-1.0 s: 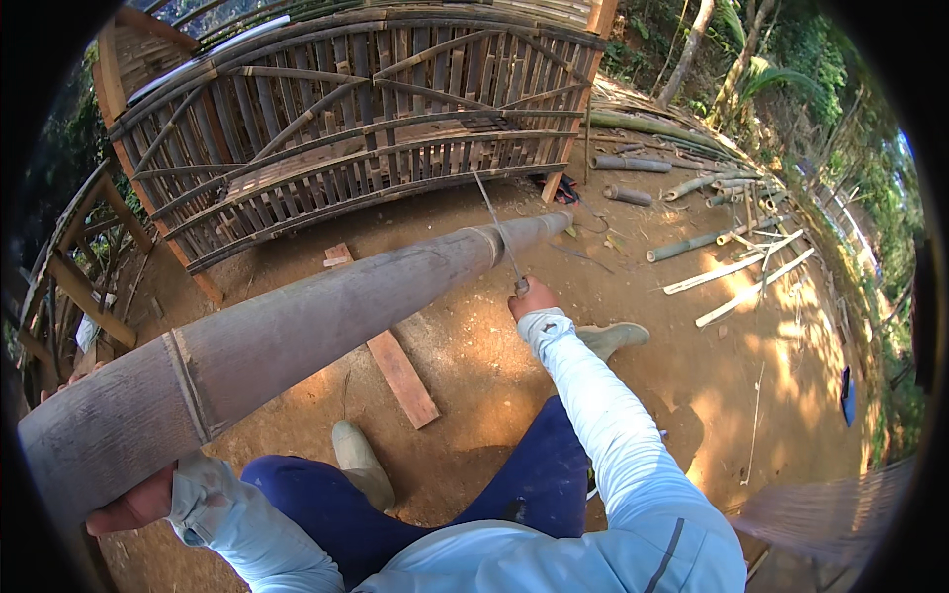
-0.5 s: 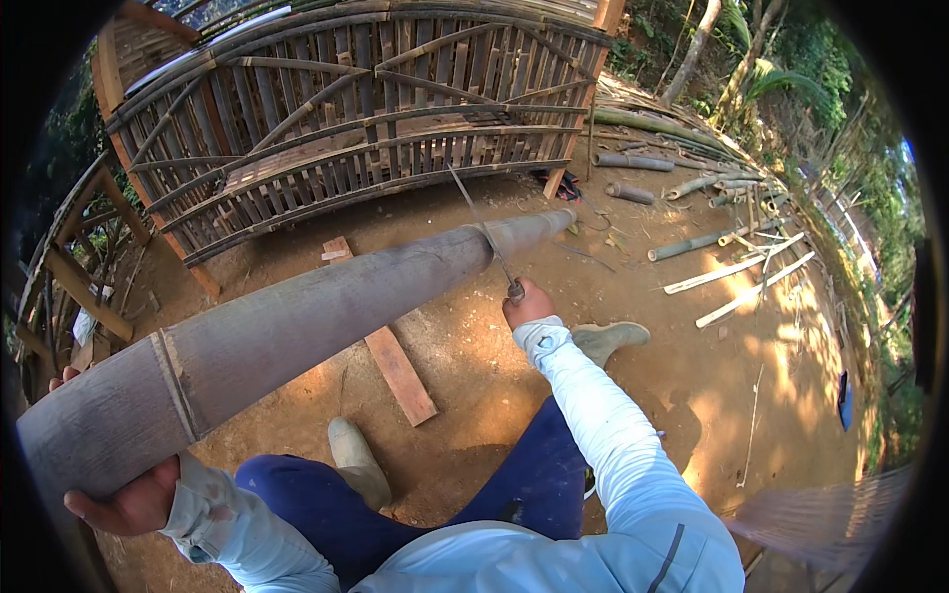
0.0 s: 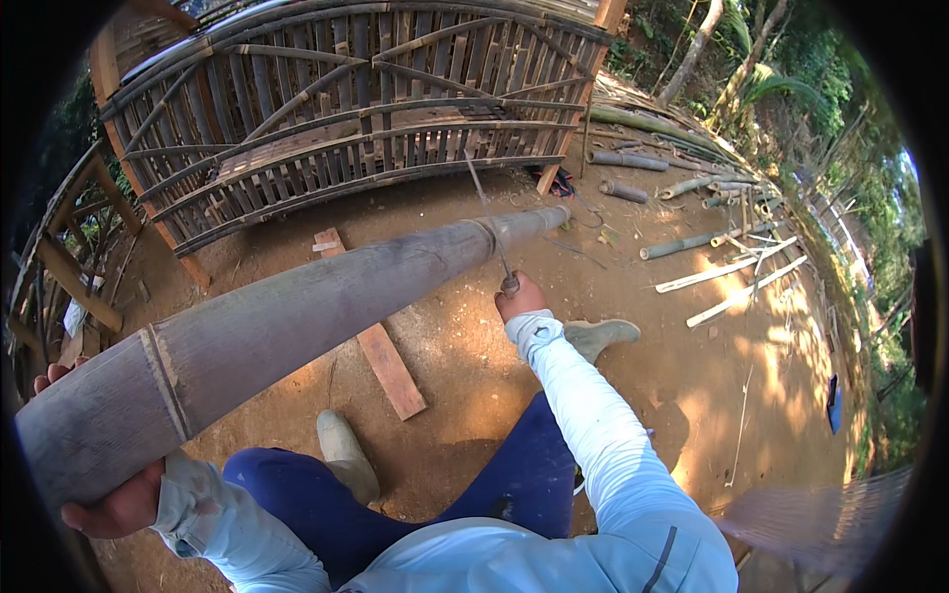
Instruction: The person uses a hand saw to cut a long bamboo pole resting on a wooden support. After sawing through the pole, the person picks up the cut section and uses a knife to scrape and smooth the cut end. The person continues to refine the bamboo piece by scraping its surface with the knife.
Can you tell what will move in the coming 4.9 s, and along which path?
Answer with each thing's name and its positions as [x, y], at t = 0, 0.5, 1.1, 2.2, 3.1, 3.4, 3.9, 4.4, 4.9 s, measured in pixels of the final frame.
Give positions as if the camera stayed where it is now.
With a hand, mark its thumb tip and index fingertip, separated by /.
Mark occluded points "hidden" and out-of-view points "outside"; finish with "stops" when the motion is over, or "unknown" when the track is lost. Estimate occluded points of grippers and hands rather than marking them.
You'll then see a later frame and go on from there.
long dark bamboo pole: [297, 316] [294, 326] [293, 340] [290, 309] [286, 321] [287, 326] [288, 339] [286, 338] [311, 288]
long machete knife: [491, 221] [482, 222] [484, 221] [494, 225] [441, 246] [459, 239] [460, 245] [461, 242] [498, 239]
left hand: [70, 512]/[39, 399] [90, 544]/[37, 417] unknown
right hand: [492, 293]/[499, 284] [499, 294]/[506, 286] [501, 297]/[508, 287] [496, 304]/[504, 295] [497, 305]/[503, 292] [506, 306]/[513, 297] [513, 305]/[517, 295] [515, 303]/[522, 293] [483, 317]/[495, 309]

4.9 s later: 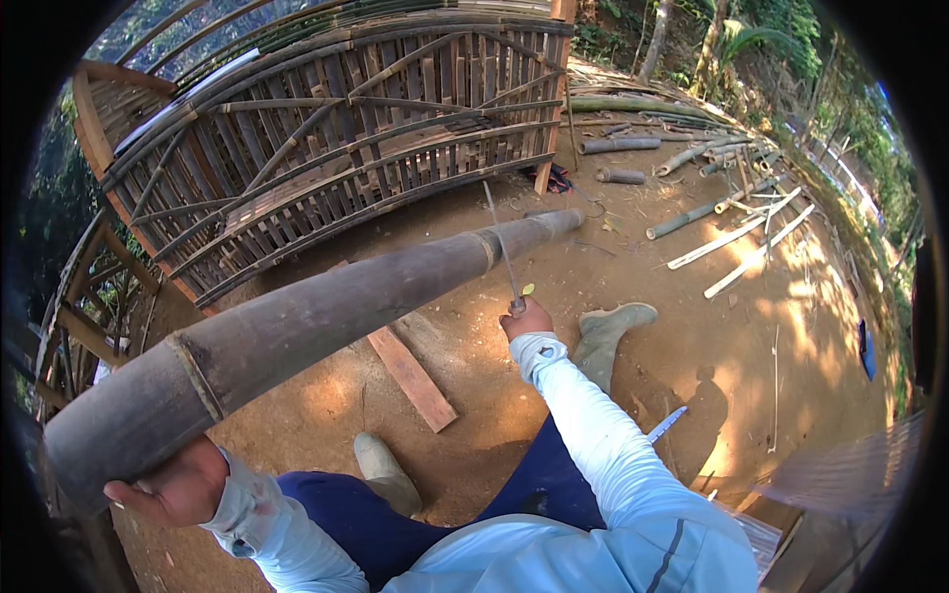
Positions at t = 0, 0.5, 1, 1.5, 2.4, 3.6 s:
long dark bamboo pole: [326, 313] [360, 304] [361, 303] [366, 307] [358, 321] [360, 331]
long machete knife: [501, 243] [428, 278] [433, 260] [466, 239] [469, 239] [511, 231]
left hand: [105, 491]/[93, 420] [106, 457]/[106, 398] [107, 466]/[107, 401] [107, 478]/[105, 402] [124, 512]/[100, 412] [148, 543]/[94, 434]
right hand: [499, 320]/[510, 311] [505, 321]/[505, 310] [501, 313]/[502, 302] [507, 302]/[509, 294] [513, 306]/[518, 297] [532, 298]/[536, 291]

